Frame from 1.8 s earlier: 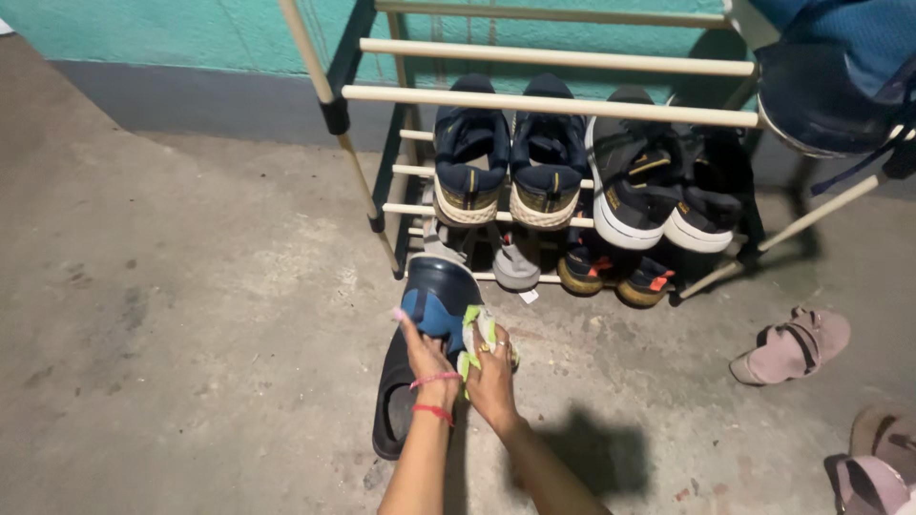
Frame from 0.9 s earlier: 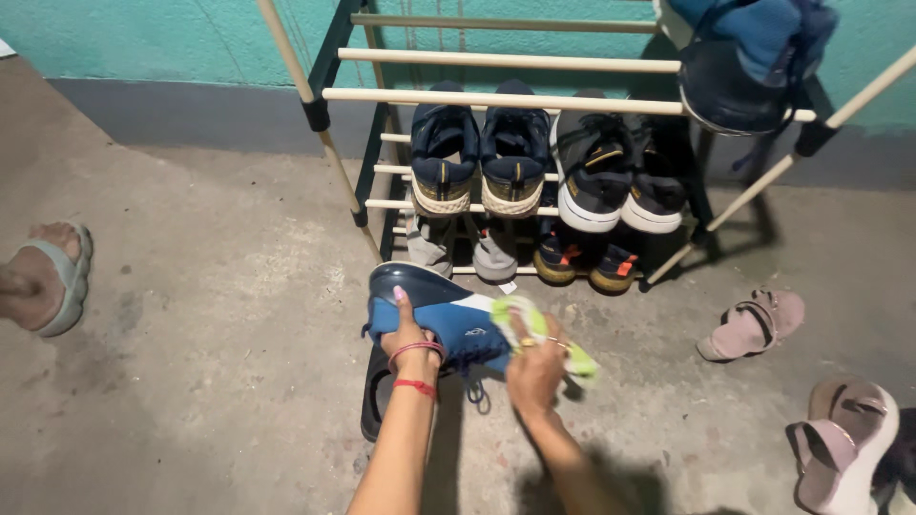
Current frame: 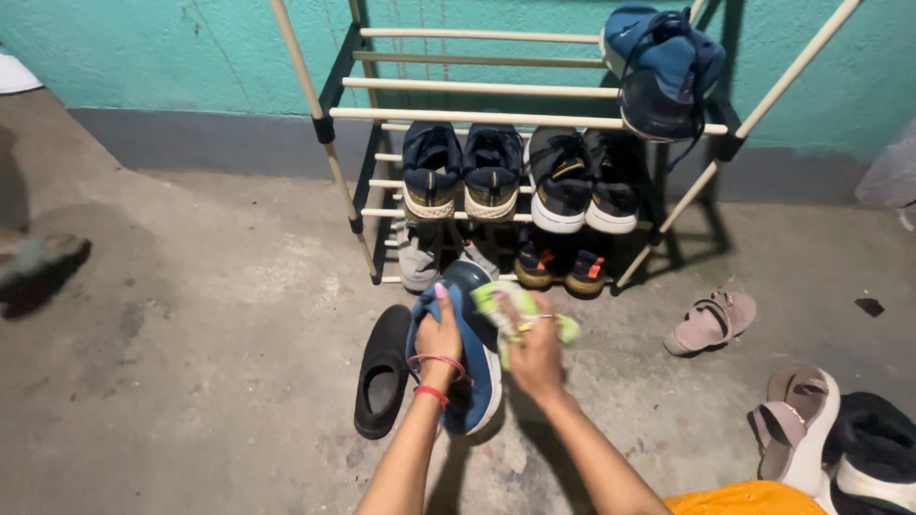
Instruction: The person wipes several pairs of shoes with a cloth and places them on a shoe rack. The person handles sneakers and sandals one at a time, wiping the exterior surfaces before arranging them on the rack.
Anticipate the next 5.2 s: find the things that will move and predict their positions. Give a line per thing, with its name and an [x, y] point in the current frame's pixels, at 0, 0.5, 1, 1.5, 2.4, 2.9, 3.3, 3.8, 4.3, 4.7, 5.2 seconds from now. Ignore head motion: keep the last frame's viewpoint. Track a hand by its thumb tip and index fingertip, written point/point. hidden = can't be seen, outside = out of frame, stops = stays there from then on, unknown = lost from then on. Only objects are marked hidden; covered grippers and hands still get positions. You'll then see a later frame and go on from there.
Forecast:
blue lace-up sneaker: [461, 348] [458, 368] [474, 354] [467, 367] [478, 372] [466, 348] [445, 305] [468, 326] [452, 302] [487, 298] [531, 294]
green and white cloth: [515, 313] [524, 312] [555, 356] [482, 345] [484, 296] [512, 322] [509, 359] [500, 297] [500, 386] [514, 392] [606, 350]
left hand: [441, 289]/[449, 314] [520, 350]/[495, 351] [483, 412]/[477, 406] [480, 384]/[491, 384] [450, 387]/[481, 398] [441, 371]/[465, 371] [426, 338]/[440, 330] [442, 340]/[465, 349] [424, 335]/[454, 326] [455, 312]/[485, 316] [564, 371]/[536, 281]
right hand: [516, 331]/[500, 296] [535, 331]/[520, 318] [565, 337]/[559, 330] [485, 347]/[479, 324] [483, 303]/[481, 299] [517, 338]/[510, 315] [517, 376]/[500, 357] [529, 316]/[503, 293] [484, 387]/[489, 357] [509, 349]/[519, 336] [567, 302]/[574, 289]

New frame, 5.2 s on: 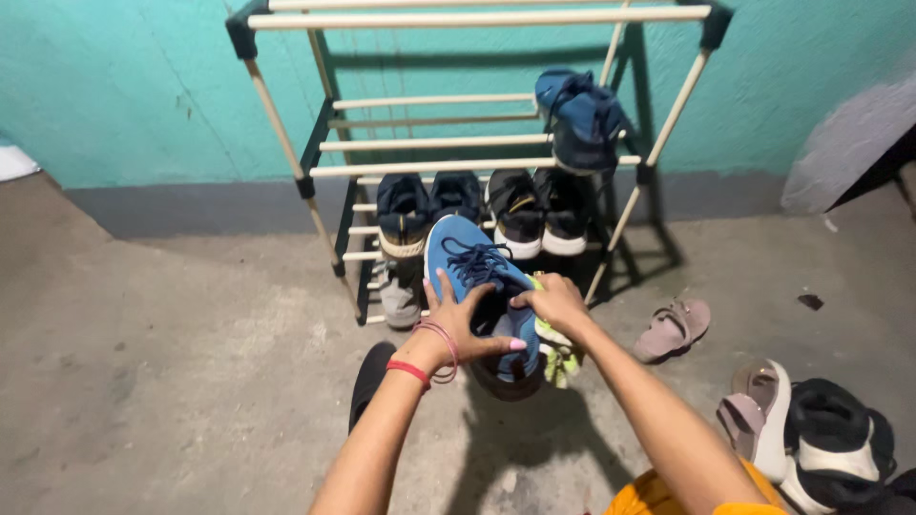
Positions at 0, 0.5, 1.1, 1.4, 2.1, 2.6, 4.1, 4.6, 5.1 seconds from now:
blue lace-up sneaker: [484, 298] [524, 168] [511, 105] [508, 90] [523, 91] [518, 126] stops
green and white cloth: [554, 340] [578, 223] [562, 136] [576, 116] [578, 118] [591, 117] [430, 378] [447, 390] [453, 357]
black slip-on shoe: [369, 381] hidden hidden hidden hidden hidden [381, 394] [386, 399] [407, 382]
left hand: [514, 356]/[488, 287] [541, 215]/[497, 151] [533, 148]/[486, 125] [541, 147]/[515, 109] [541, 138]/[520, 100] [537, 159]/[508, 95] [384, 399]/[374, 413] [364, 393]/[379, 401] [388, 377]/[395, 400]
right hand: [516, 303]/[523, 293] [552, 166]/[578, 156] [535, 89]/[559, 90] [576, 112]/[595, 59] [601, 122]/[607, 95] [613, 136]/[618, 83] [434, 380]/[434, 350] [435, 375]/[448, 355] [457, 346]/[461, 326]

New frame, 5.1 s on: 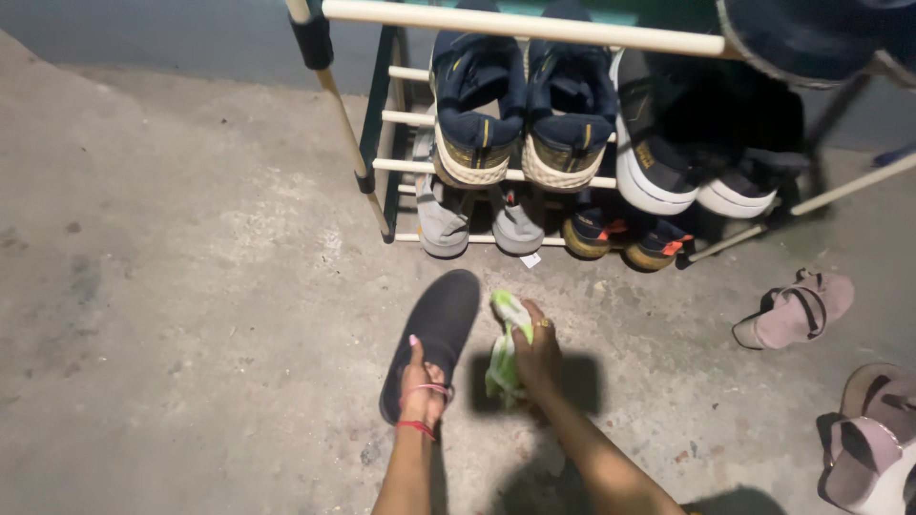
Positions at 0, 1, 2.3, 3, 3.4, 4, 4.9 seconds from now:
green and white cloth: [507, 343] [686, 353] [579, 380] [581, 463] [630, 475] [647, 376] [553, 360]
black slip-on shoe: [432, 340] [485, 379] [509, 413] [529, 405] [526, 353] [486, 395] [539, 397]
left hand: [412, 340]/[417, 369] [465, 353]/[473, 392] [534, 439]/[516, 425] [557, 443]/[551, 392] [508, 318]/[519, 298] [538, 361]/[530, 388] [587, 447]/[556, 444]
right hand: [515, 329]/[523, 300] [676, 383]/[685, 330] [562, 377]/[570, 341] [576, 402]/[587, 363] [620, 421]/[644, 394] [667, 409]/[639, 373] [604, 388]/[550, 358]

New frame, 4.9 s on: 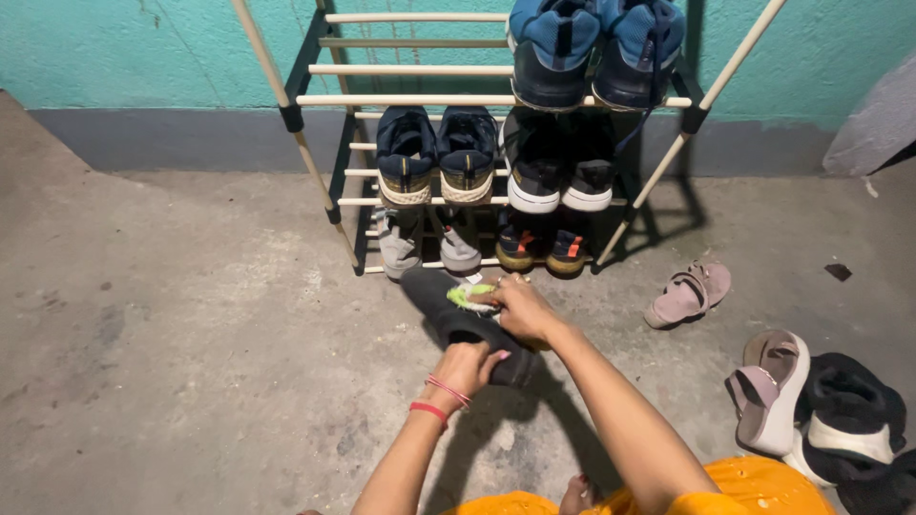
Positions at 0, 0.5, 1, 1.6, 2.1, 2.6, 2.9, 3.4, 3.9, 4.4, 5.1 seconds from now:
green and white cloth: [472, 298] [493, 295] [524, 357] [503, 286] [490, 321] [530, 401] [512, 403] [512, 401] [474, 335] [495, 300] [520, 240]
black slip-on shoe: [467, 326] [443, 310] [470, 324] [468, 329] [459, 340] [438, 345] [432, 365] [422, 351] [434, 348] [418, 300] [437, 298]
left hand: [503, 355]/[484, 360] [474, 319]/[457, 341] [435, 266]/[438, 283] [464, 267]/[460, 262] [419, 267]/[436, 271] [379, 300]/[411, 310] [394, 325]/[407, 343] [430, 344]/[405, 331] [449, 353]/[429, 354] [392, 296]/[393, 306] [425, 297]/[415, 316]
right hand: [510, 313]/[471, 297] [525, 317]/[486, 299] [537, 349]/[530, 315] [524, 308]/[507, 262] [519, 350]/[482, 319] [539, 390]/[521, 362] [526, 402]/[510, 369] [511, 388]/[504, 367] [488, 345]/[467, 323] [515, 327]/[493, 300] [528, 276]/[514, 249]

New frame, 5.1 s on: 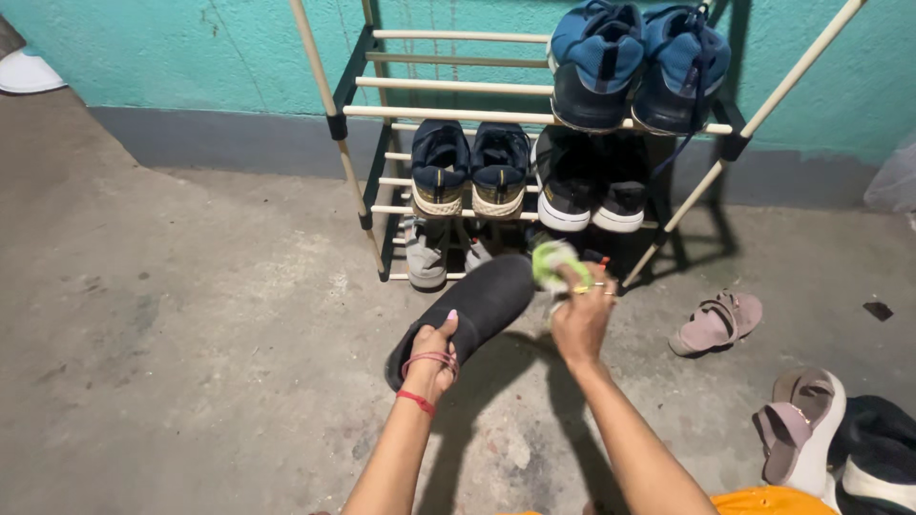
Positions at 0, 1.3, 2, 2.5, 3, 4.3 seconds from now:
green and white cloth: [558, 267] [546, 314] [555, 395] stops
black slip-on shoe: [465, 318] [481, 393] [467, 369] [494, 282] [466, 153] [377, 67]
left hand: [453, 315]/[442, 334] [476, 390]/[484, 388] [464, 376]/[464, 378] [477, 277]/[455, 233] [451, 173]/[413, 139] [373, 109]/[347, 76]
right hand: [562, 303]/[550, 275] [545, 337]/[532, 310] [514, 359]/[508, 350] [547, 290]/[546, 274] [516, 179]/[521, 161] [403, 73]/[401, 76]

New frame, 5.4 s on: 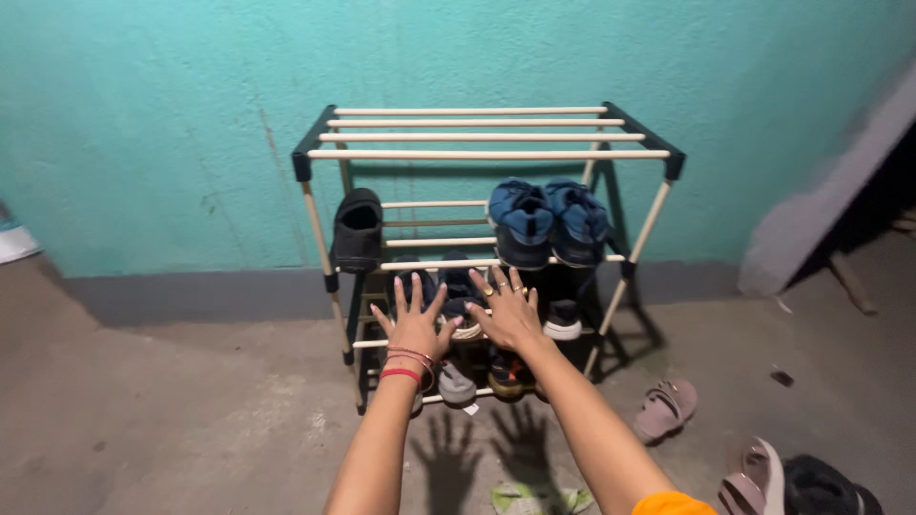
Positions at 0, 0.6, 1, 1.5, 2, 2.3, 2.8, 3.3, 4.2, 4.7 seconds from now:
black slip-on shoe: hidden outside outside outside outside outside outside outside [726, 451] [572, 465]
left hand: [459, 324]/[442, 286] [574, 351]/[561, 306] [687, 370]/[666, 322] [798, 430]/[783, 390] [833, 514]/[832, 477] outside/[831, 486] [799, 490]/[797, 468] [787, 491]/[784, 468] [663, 466]/[646, 433] [548, 466]/[531, 452]
right hand: [470, 308]/[473, 269] [602, 347]/[617, 310] [728, 369]/[748, 334] [847, 436]/[870, 407] outside/[894, 504] outside outside outside [741, 460]/[752, 450] [571, 477]/[577, 463]

